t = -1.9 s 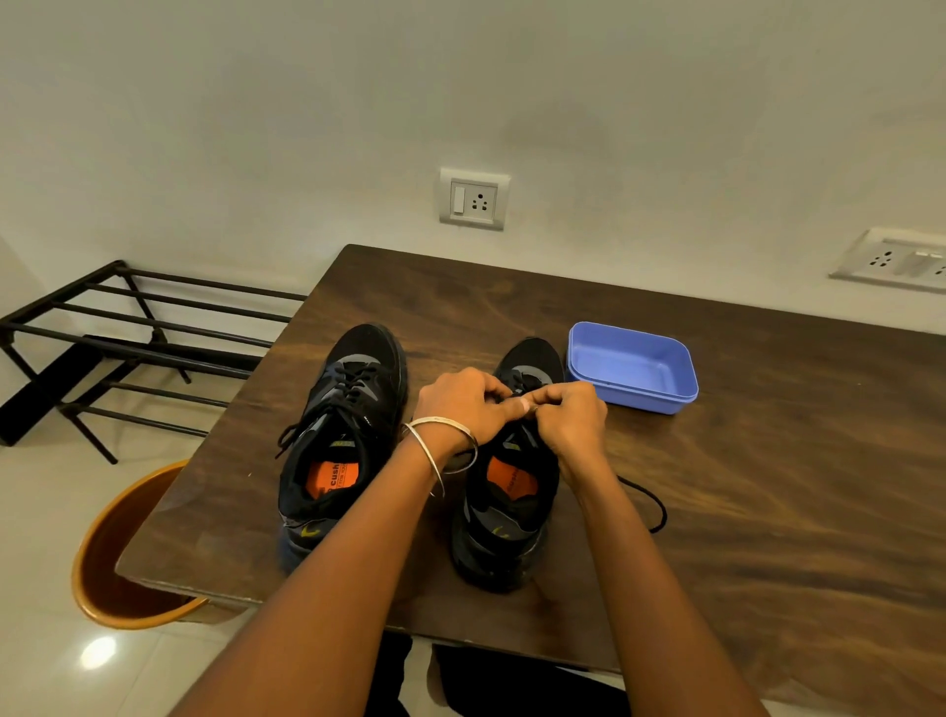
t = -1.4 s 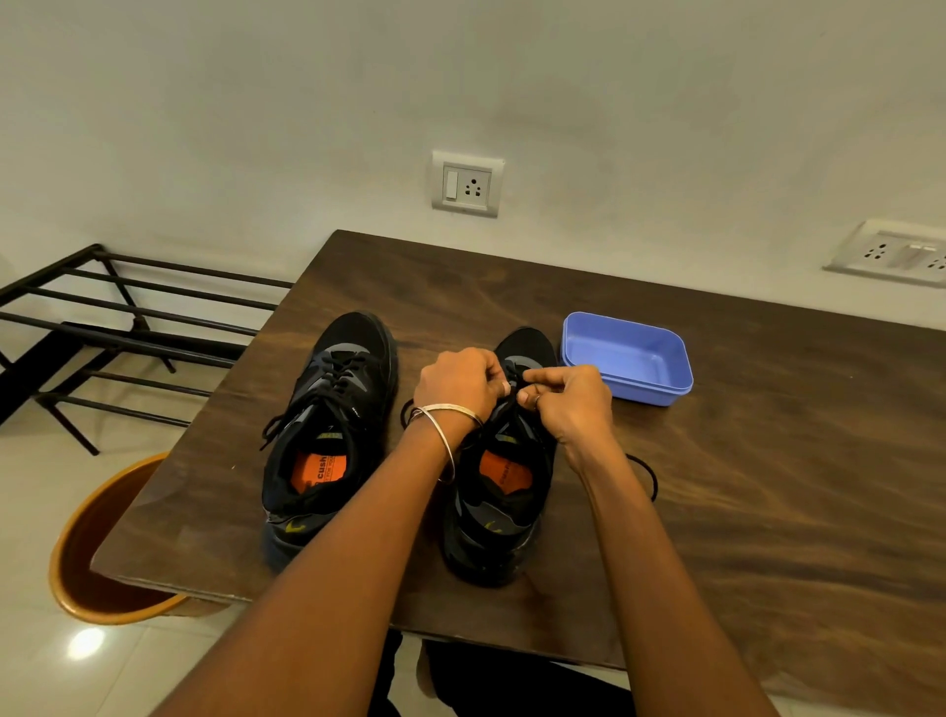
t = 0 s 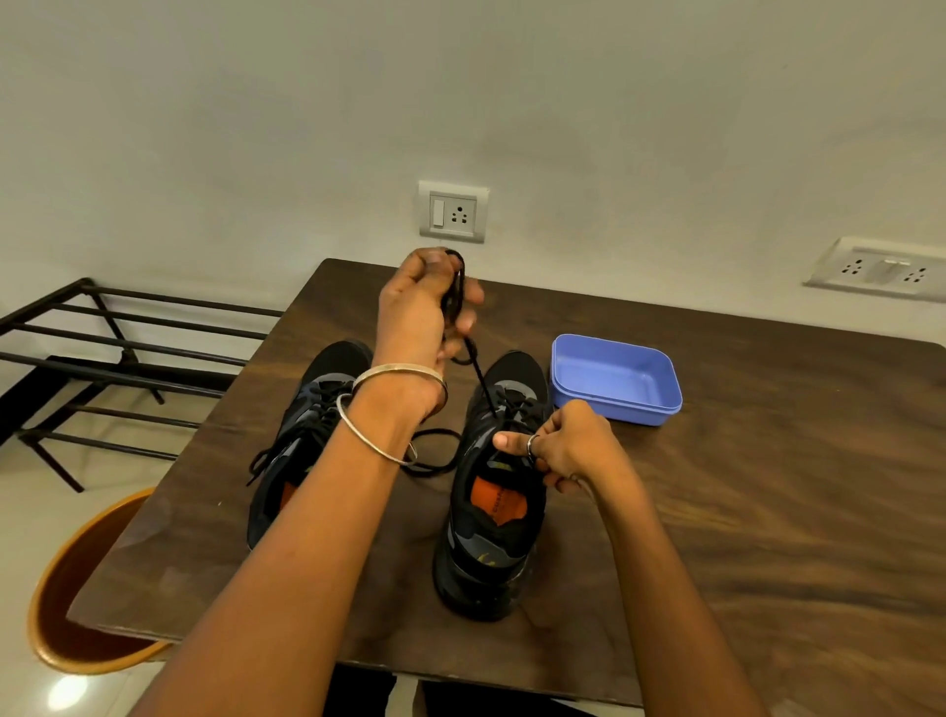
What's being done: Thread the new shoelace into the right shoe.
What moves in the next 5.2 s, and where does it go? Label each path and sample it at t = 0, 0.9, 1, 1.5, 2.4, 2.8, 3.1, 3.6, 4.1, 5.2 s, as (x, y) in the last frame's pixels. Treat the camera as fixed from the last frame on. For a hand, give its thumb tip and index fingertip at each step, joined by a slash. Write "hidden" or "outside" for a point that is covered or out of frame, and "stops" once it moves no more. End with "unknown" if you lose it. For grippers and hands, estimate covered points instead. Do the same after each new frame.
black shoelace: (473, 355) (446, 388) (446, 430) (487, 417) (458, 339) (470, 395) (506, 388) (515, 412) (525, 416) (522, 418)
left hand: (443, 258)/(458, 266) (434, 374)/(437, 394) (446, 411)/(420, 422) (481, 410)/(473, 419) (402, 260)/(415, 287) (455, 358)/(439, 368) (532, 336)/(548, 323) (509, 403)/(506, 405) (509, 413)/(509, 417) (511, 421)/(519, 430)
right hand: (487, 437)/(533, 450) (490, 437)/(533, 453) (490, 436)/(532, 452) (491, 435)/(532, 452) (623, 377)/(607, 384) (568, 377)/(574, 384) (541, 359)/(532, 344) (505, 430)/(523, 419) (530, 429)/(537, 446) (511, 443)/(516, 439)

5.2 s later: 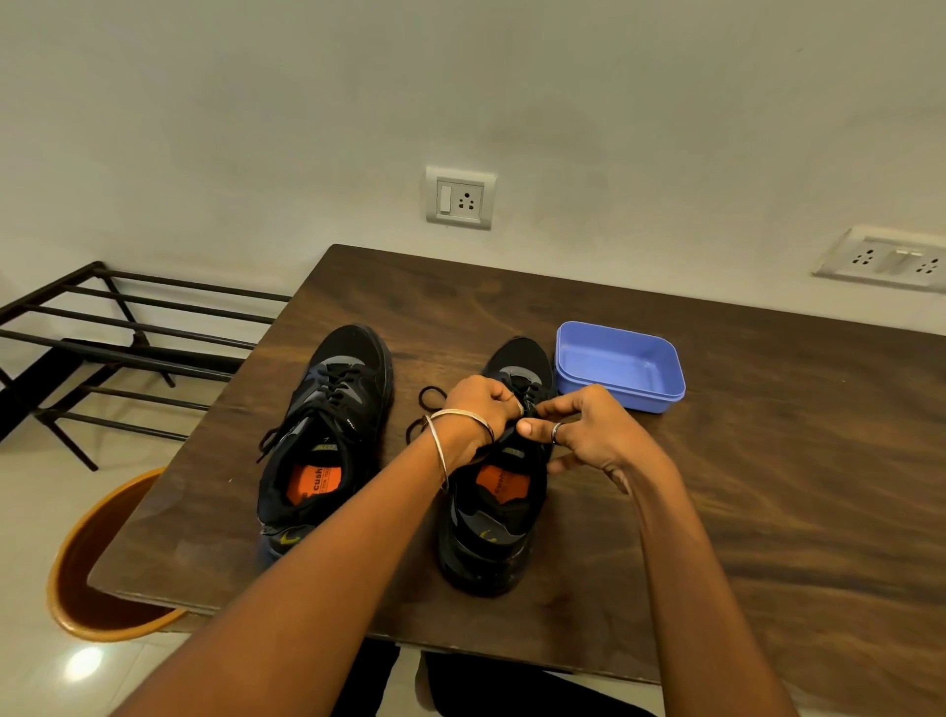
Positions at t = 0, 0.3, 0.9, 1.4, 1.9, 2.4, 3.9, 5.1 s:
black shoelace: (525, 402) (527, 403) (531, 398) (567, 394) (554, 356) (558, 427) (507, 401) (551, 478)
left hand: (514, 405)/(522, 414) (514, 411)/(523, 416) (523, 414)/(516, 390) (520, 428)/(509, 365) (518, 429)/(482, 373) (519, 427)/(500, 371) (492, 400)/(498, 396) (495, 395)/(483, 413)
right hand: (514, 426)/(519, 422) (514, 428)/(520, 423) (552, 399)/(552, 413) (607, 293)/(602, 297) (590, 329)/(580, 328) (541, 413)/(541, 416) (515, 407)/(507, 420) (512, 423)/(523, 387)

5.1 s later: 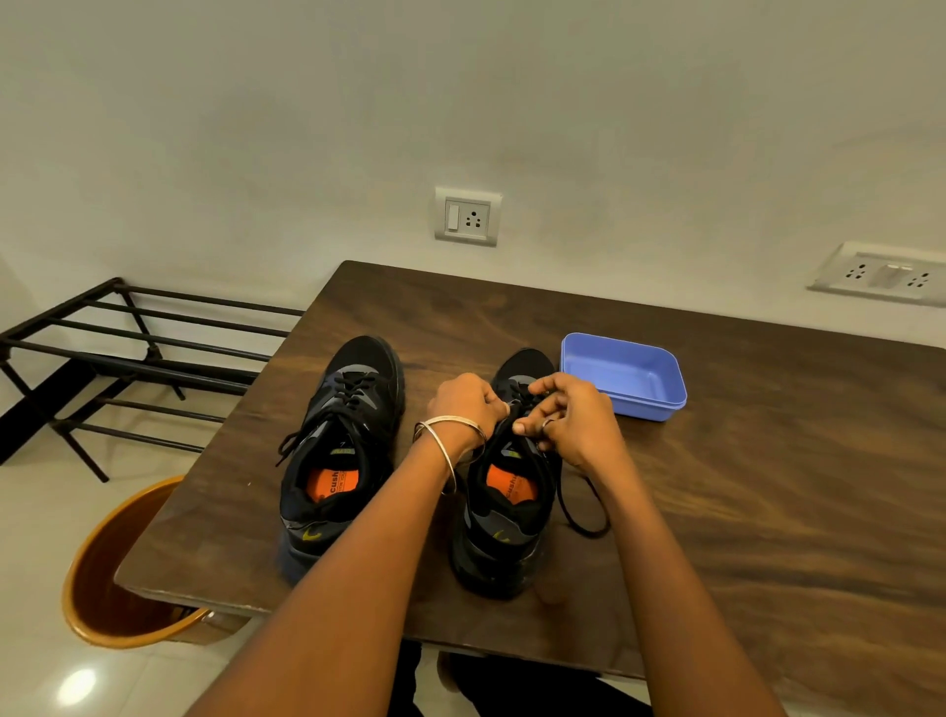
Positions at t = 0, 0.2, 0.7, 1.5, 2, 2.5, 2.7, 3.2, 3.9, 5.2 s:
black shoelace: (559, 480) (558, 481) (470, 435) (468, 441) (466, 448) (454, 435) (456, 460) (471, 444) (455, 415) (516, 401)
left hand: (503, 401)/(493, 418) (484, 375)/(475, 395) (504, 388)/(500, 386) (496, 414)/(491, 410) (498, 410)/(489, 418) (467, 376)/(472, 388) (485, 410)/(485, 421) (494, 415)/(482, 414) (509, 328)/(511, 330) (568, 358)/(578, 337)
right hand: (521, 427)/(530, 392) (511, 453)/(528, 384) (507, 451)/(538, 362) (498, 455)/(531, 365) (509, 454)/(536, 373) (514, 456)/(534, 377) (515, 455)/(530, 379) (515, 454)/(531, 376) (525, 421)/(545, 373) (563, 367)/(555, 358)

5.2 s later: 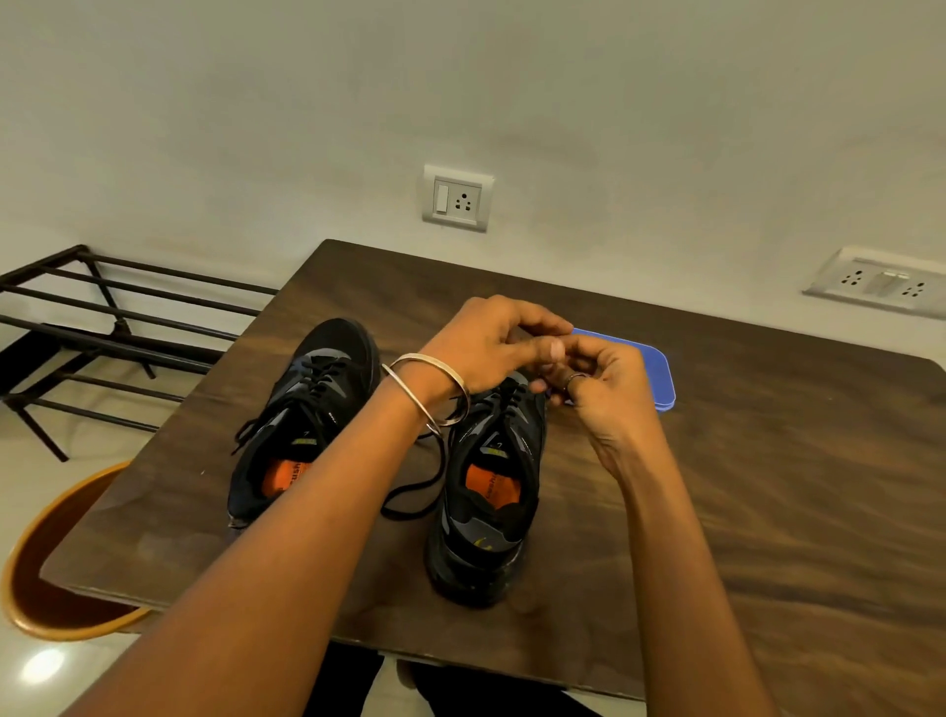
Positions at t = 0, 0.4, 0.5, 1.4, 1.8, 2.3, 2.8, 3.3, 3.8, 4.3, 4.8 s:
black shoelace: (495, 396) (500, 399) (521, 398) (509, 399) (509, 402) (546, 404) (527, 411) (585, 383) (570, 403) (582, 440) (556, 461)
left hand: (554, 353)/(566, 331) (523, 385)/(526, 378) (516, 394)/(519, 391) (510, 409)/(513, 412) (515, 420)/(511, 418) (514, 424)/(504, 387) (506, 436)/(501, 371) (512, 445)/(492, 390) (493, 458)/(486, 398) (486, 440)/(475, 418) (504, 430)/(492, 414)
right hand: (548, 362)/(539, 352) (538, 377)/(537, 377) (521, 407)/(529, 401) (530, 447)/(528, 434) (528, 441)/(526, 434) (582, 382)/(568, 397) (534, 420)/(536, 416) (671, 313)/(663, 322) (567, 379)/(565, 391) (678, 396)/(674, 399) (560, 391)/(558, 395)

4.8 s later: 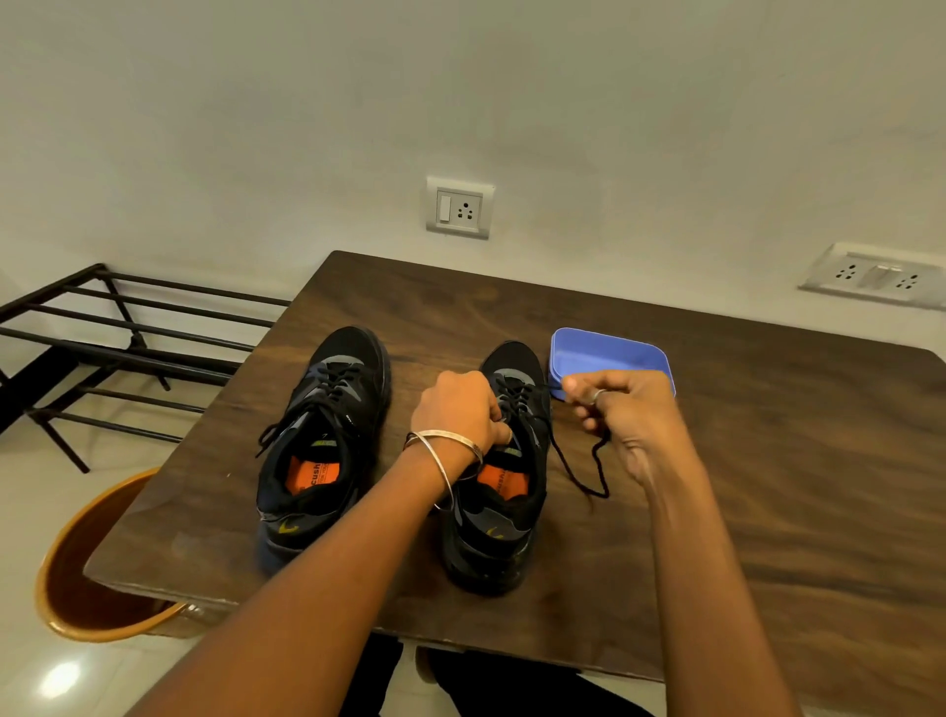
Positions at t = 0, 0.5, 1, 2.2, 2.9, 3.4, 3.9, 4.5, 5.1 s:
black shoelace: (562, 455) (506, 414) (499, 418) (452, 460) (449, 452) (447, 456) (446, 467) (443, 436) (464, 339)
left hand: (512, 428)/(500, 413) (494, 415)/(494, 414) (490, 414)/(493, 415) (491, 406)/(487, 396) (497, 363)/(497, 350) (482, 392)/(479, 405) (458, 409)/(436, 385) (464, 377)/(466, 381) (404, 268)/(419, 288)
right hand: (564, 389)/(562, 392) (516, 415)/(513, 415) (510, 421)/(503, 428) (495, 457)/(516, 370) (493, 458)/(516, 375) (495, 454)/(527, 379) (495, 456)/(526, 381) (500, 440)/(524, 384) (618, 353)/(604, 347)

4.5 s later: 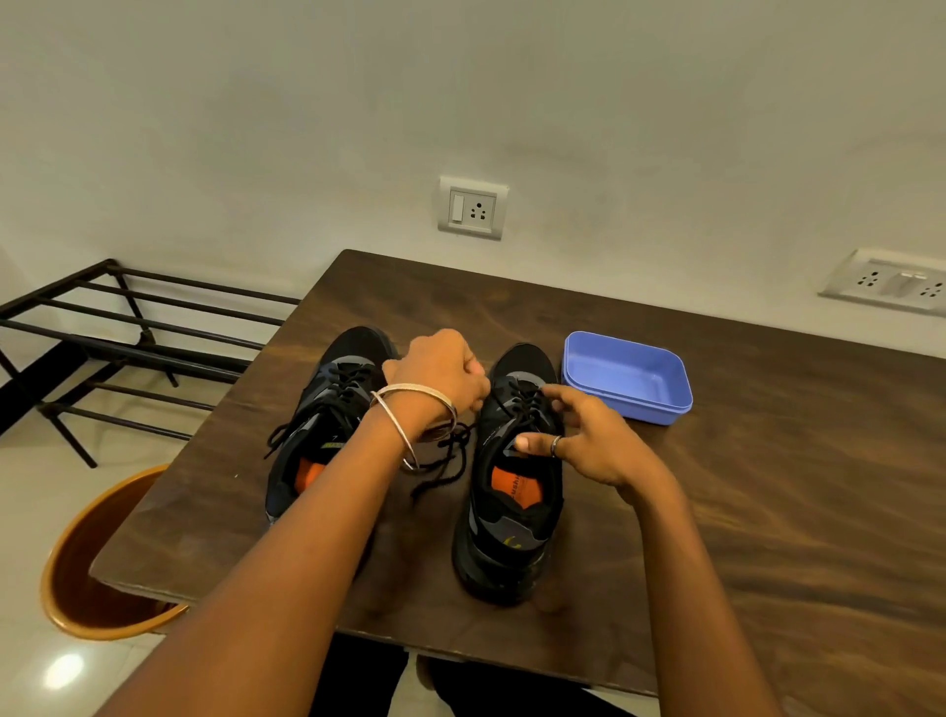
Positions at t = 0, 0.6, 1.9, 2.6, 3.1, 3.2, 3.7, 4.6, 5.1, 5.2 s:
black shoelace: (455, 441) (479, 342) (525, 409) (536, 419) (527, 419) (526, 420) (537, 425) (550, 428) (591, 421) (578, 439)
left hand: (478, 380)/(480, 384) (420, 268)/(433, 289) (524, 423)/(527, 420) (524, 423)/(524, 423) (529, 431)/(533, 432) (534, 435)/(532, 431) (538, 445)/(532, 438) (535, 443)/(536, 403) (521, 454)/(522, 399) (516, 442)/(512, 408)
right hand: (514, 445)/(538, 388) (637, 359)/(622, 352) (533, 419)/(535, 412) (549, 449)/(549, 444) (543, 454)/(543, 445) (546, 446)/(543, 444) (555, 439)/(551, 436) (560, 447)/(561, 436) (634, 342)/(618, 367) (579, 397)/(596, 436)

